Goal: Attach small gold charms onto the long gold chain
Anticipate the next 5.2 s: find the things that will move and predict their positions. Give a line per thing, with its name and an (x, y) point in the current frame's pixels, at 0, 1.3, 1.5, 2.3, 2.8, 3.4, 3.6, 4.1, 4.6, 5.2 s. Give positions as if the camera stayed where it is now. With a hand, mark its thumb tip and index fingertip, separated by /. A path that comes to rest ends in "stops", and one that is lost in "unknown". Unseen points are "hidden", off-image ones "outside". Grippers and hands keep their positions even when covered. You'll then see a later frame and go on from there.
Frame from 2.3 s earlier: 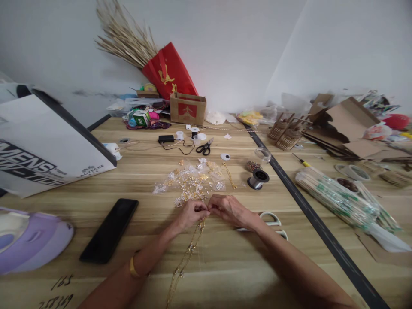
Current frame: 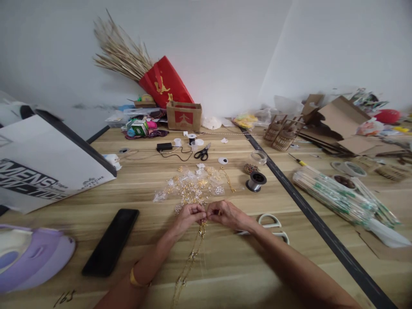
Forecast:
right hand: (211, 217)/(209, 220) (207, 218)/(208, 217) (208, 221)/(209, 218) (207, 218)/(209, 216) (207, 214)/(205, 216) (208, 210)/(209, 213) (209, 208)/(211, 211) (208, 209)/(212, 213) (209, 205)/(212, 211) (209, 203)/(211, 208)

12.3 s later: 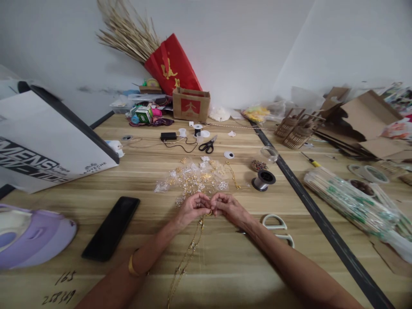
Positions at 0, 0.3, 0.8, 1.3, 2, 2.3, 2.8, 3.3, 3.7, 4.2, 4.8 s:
left hand: (213, 211)/(210, 203) (213, 210)/(211, 208) (211, 209)/(210, 207) (212, 210)/(210, 207) (213, 209)/(211, 208) (212, 208)/(210, 206) (212, 207)/(209, 202) (212, 208)/(213, 208) (213, 209)/(212, 208) (211, 206)/(209, 208) (208, 204)/(207, 205)

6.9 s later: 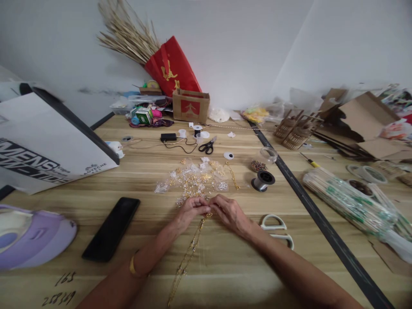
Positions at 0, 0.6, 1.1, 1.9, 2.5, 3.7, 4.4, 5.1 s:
left hand: (212, 210)/(208, 209) (216, 216)/(212, 213) (215, 215)/(211, 213) (213, 210)/(209, 209) (210, 207)/(207, 206) (211, 207)/(207, 201) (210, 208)/(211, 206) (209, 206)/(209, 208)

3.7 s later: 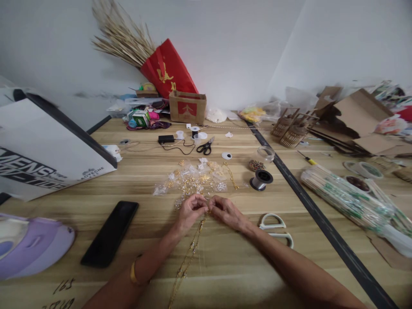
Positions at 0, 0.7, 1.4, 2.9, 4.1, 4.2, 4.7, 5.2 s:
left hand: (210, 209)/(206, 202) (209, 209)/(210, 207) (208, 207)/(208, 210) (206, 208)/(210, 213) (208, 210)/(212, 213) (208, 211)/(213, 212) (207, 211)/(210, 215) (207, 208)/(208, 212)

